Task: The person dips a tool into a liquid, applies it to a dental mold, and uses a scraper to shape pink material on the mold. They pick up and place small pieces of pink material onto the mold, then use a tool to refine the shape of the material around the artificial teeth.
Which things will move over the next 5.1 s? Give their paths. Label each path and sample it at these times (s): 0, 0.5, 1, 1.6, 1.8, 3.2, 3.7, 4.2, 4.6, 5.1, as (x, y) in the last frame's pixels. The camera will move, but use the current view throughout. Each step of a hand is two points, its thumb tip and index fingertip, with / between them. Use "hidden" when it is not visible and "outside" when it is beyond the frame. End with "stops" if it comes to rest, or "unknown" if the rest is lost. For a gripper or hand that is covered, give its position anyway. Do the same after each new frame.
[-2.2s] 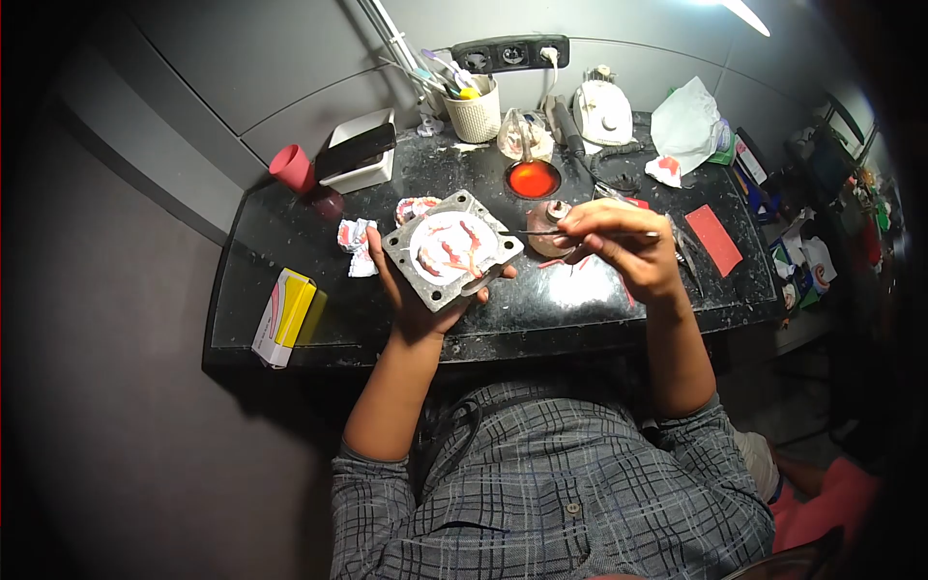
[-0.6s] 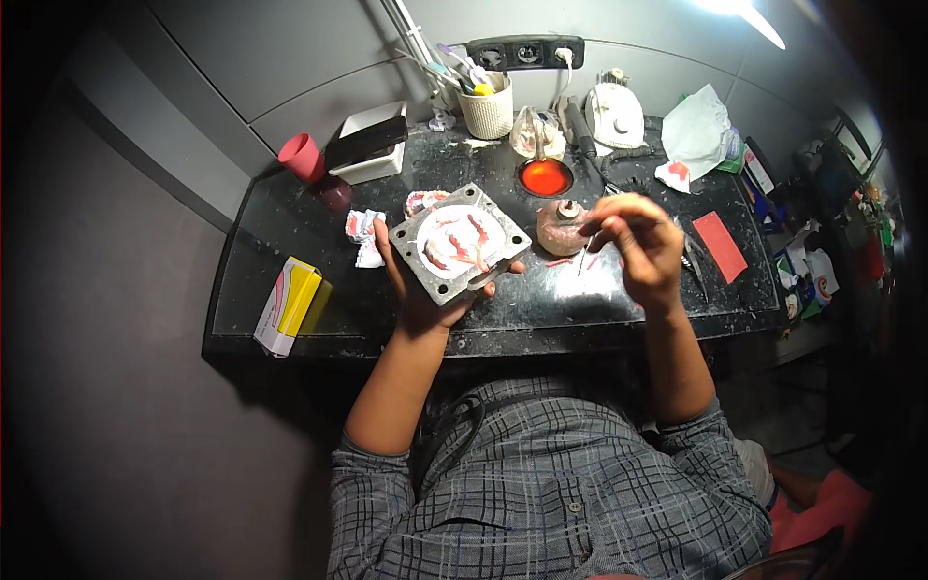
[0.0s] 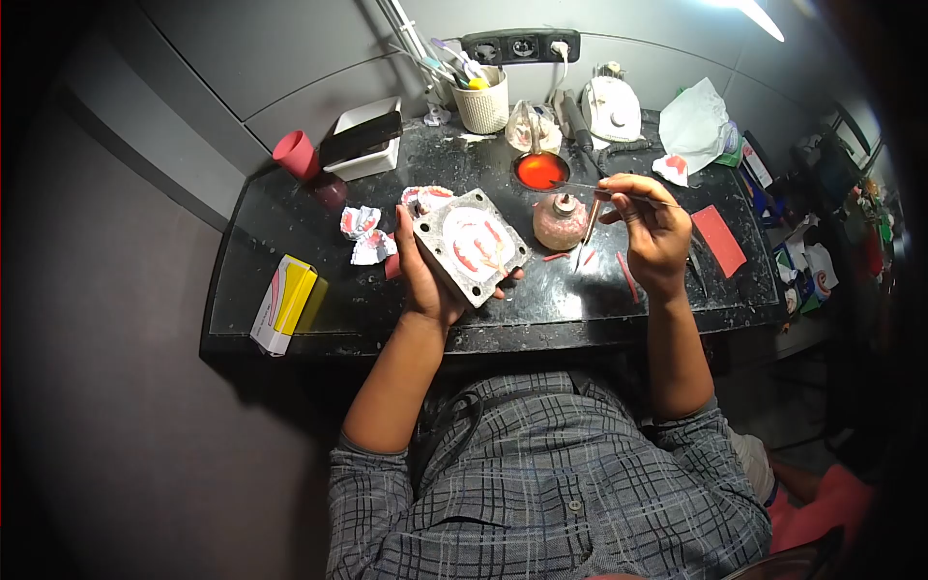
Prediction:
square metal dental flask with plaster mold: (471, 246) (474, 248) (474, 248) (474, 247) (471, 244) (453, 244) (452, 237) (443, 239) (454, 244) (466, 257)
thin metal wax spatula: (621, 193) (570, 243) (568, 246) (610, 200) (640, 182) (625, 187) (633, 187) (628, 179) (635, 180) (585, 220)
left hand: (385, 208)/(484, 200) (389, 204)/(490, 203) (389, 204)/(490, 203) (387, 202)/(490, 197) (386, 203)/(488, 194) (371, 211)/(484, 194) (387, 209)/(462, 183) (378, 208)/(456, 183) (383, 204)/(475, 182) (404, 210)/(481, 190)
right hand: (615, 192)/(609, 180) (565, 243)/(556, 236) (561, 247)/(553, 241) (619, 197)/(614, 180) (651, 175)/(645, 164) (630, 180)/(628, 173) (640, 183)/(634, 174) (624, 176)/(623, 166) (638, 173)/(637, 167) (579, 219)/(577, 203)

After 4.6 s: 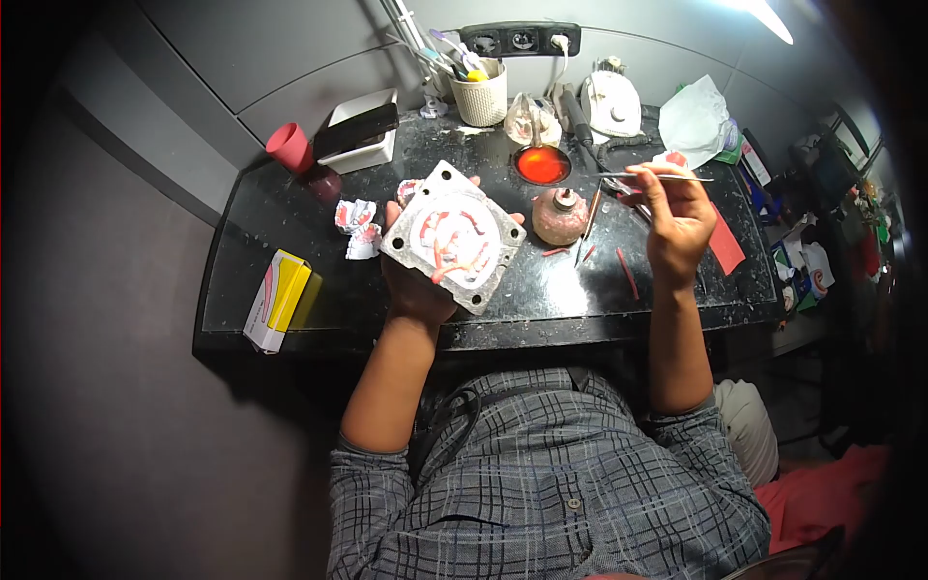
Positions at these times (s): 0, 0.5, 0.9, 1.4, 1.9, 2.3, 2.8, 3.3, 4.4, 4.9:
square metal dental flask with plaster mold: (452, 238) (464, 251) (464, 253) (464, 252) (464, 253) (464, 255) (465, 255) (466, 254) (453, 243) (452, 243)
thin metal wax spatula: (638, 175) (589, 215) (547, 238) (547, 238) (549, 238) (548, 238) (547, 238) (559, 231) (621, 219) (652, 192)
left hand: (379, 197)/(474, 175) (402, 203)/(480, 183) (400, 205)/(478, 184) (398, 203)/(479, 180) (403, 204)/(478, 182) (404, 202)/(484, 185) (405, 201)/(486, 186) (406, 200)/(487, 187) (398, 199)/(470, 180) (379, 206)/(459, 177)
right hand: (642, 168)/(641, 162) (584, 214)/(582, 198) (537, 240)/(536, 228) (542, 238)/(541, 225) (540, 238)/(538, 222) (540, 237)/(538, 223) (539, 238)/(538, 225) (560, 225)/(556, 213) (616, 205)/(620, 214) (648, 187)/(643, 183)

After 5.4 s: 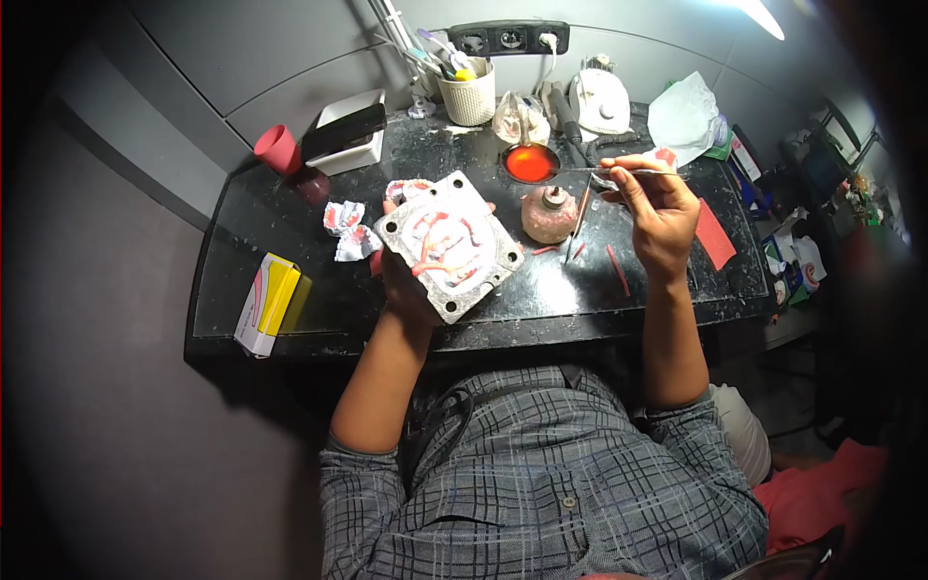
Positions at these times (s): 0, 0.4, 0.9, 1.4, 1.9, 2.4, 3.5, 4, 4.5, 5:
thin metal wax spatula: (615, 170) (583, 203) (528, 236) (529, 233) (525, 235) (525, 232) (612, 217) (608, 242) stops
left hand: (374, 205)/(460, 181) (389, 211)/(460, 194) (395, 214)/(458, 197) (393, 211)/(456, 197) (381, 216)/(463, 195) (383, 209)/(458, 192) (389, 208)/(472, 191) (382, 203)/(457, 182) stops
right hand: (617, 167)/(614, 156) (585, 201)/(580, 184) (514, 243)/(515, 233) (512, 242)/(516, 234) (510, 240)/(514, 232) (507, 239)/(514, 233) (599, 218)/(615, 227) (715, 433)/(739, 381) (749, 481)/(741, 535) (643, 554)/(631, 527)

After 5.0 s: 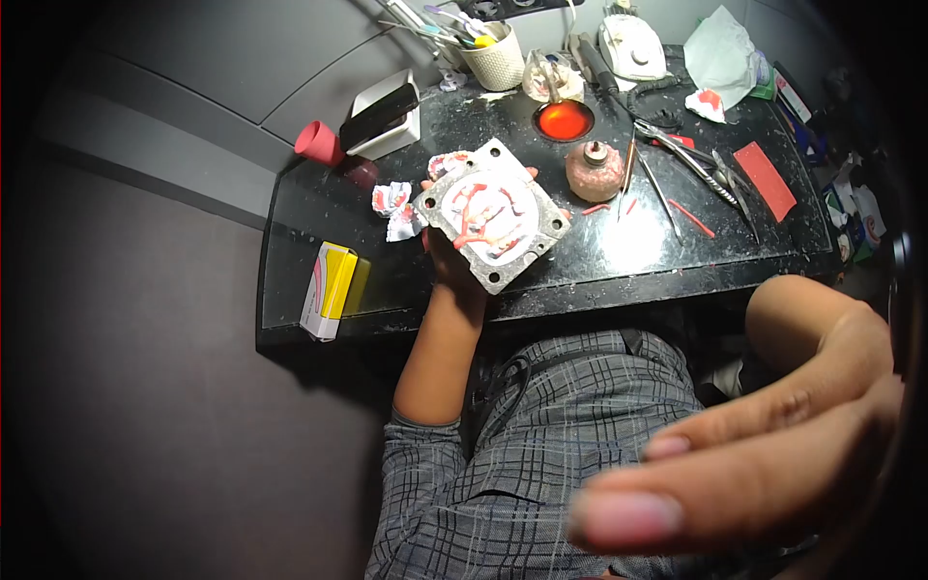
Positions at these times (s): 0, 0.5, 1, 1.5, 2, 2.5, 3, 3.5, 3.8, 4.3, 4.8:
square metal dental flask with plaster mold: (492, 216) (491, 217) (492, 216) (479, 211) (451, 178) (446, 198) (465, 208) (480, 220) stops
flat-handled metal scalpel: (737, 196) (737, 196) (737, 196) (734, 186) (784, 137) (664, 195) (609, 210) (589, 242) (577, 252) stops
left hand: (413, 184)/(497, 151) (415, 187)/(491, 147) (415, 183)/(488, 149) (405, 189)/(478, 149) (385, 216)/(422, 146) (375, 197)/(421, 138) (373, 203)/(478, 143) (388, 232)/(442, 147) (382, 241)/(437, 148) (378, 224)/(438, 145) (405, 237)/(456, 146)
right hand: (623, 569)/(609, 539) (764, 505)/(786, 512) (713, 527)/(723, 444) (746, 218)/(758, 206) (764, 161)/(771, 168) (606, 189)/(597, 173) (554, 201)/(546, 182) (539, 213)/(539, 197) (530, 212)/(532, 197) stops

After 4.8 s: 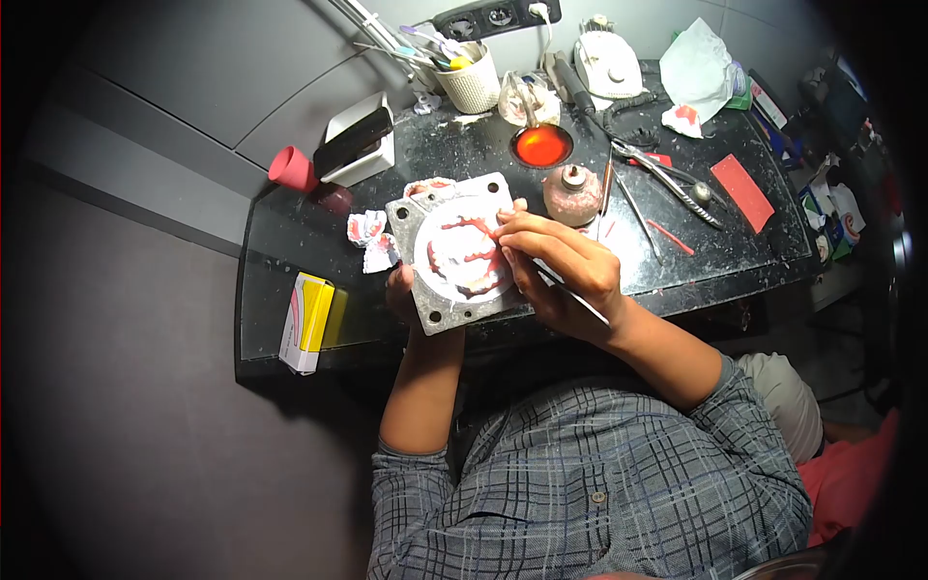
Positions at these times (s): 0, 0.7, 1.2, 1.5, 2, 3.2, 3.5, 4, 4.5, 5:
square metal dental flask with plaster mold: (458, 252) (460, 255) (456, 256) (456, 256) (456, 255) (450, 263) (453, 261) (459, 258) (474, 260) (476, 265)
flat-handled metal scalpel: (557, 281) (587, 235) (579, 239) (577, 232) (628, 195) (551, 291) (555, 290) (563, 287) (608, 235) (574, 266)
left hand: (383, 273)/(432, 175) (368, 225)/(463, 183) (371, 225)/(468, 186) (369, 222)/(466, 186) (372, 215)/(471, 180) (394, 290)/(419, 183) (391, 283)/(420, 185) (375, 264)/(439, 182) (417, 265)/(460, 183) (429, 276)/(463, 187)
right hand: (512, 247)/(509, 233) (532, 238)/(527, 226) (523, 242)/(520, 231) (525, 243)/(517, 238) (604, 213)/(591, 216) (507, 264)/(503, 245) (515, 266)/(511, 246) (534, 273)/(527, 257) (566, 223)/(557, 217) (526, 257)/(525, 243)

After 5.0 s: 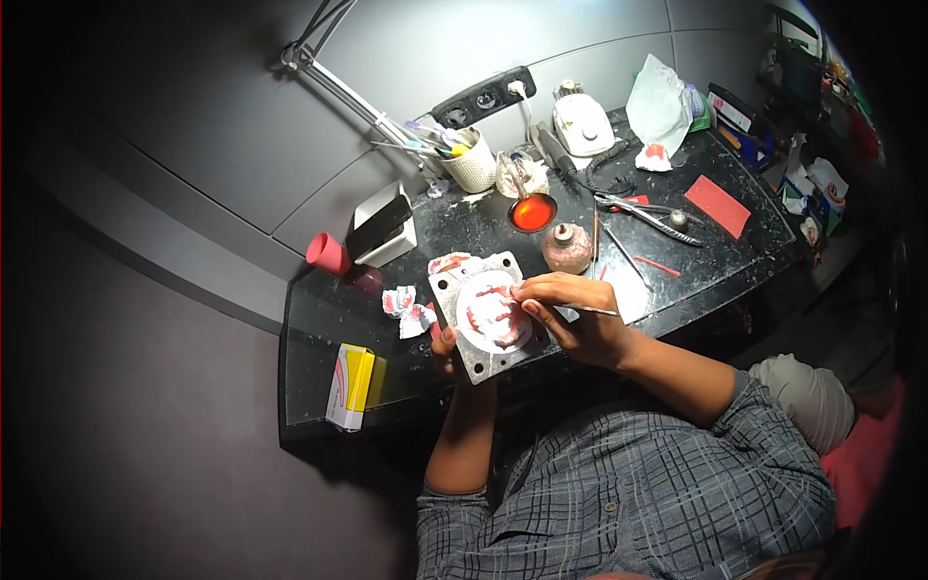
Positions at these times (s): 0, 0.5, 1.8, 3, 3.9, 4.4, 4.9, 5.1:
flat-handled metal scalpel: (568, 304) (560, 304) (562, 295) (570, 305) (568, 314) (569, 311) (568, 295) (580, 270)
left hand: (453, 328)/(473, 256) (447, 328)/(454, 262) (450, 325)/(461, 259) (403, 324)/(440, 255) (416, 327)/(449, 257) (413, 331)/(451, 256) (428, 321)/(461, 255) (410, 335)/(453, 256)
right hand: (527, 303)/(524, 292) (526, 298)/(520, 291) (527, 292)/(527, 291) (533, 306)/(525, 292) (529, 312)/(524, 302) (534, 311)/(528, 300) (532, 301)/(523, 290) (548, 271)/(535, 273)

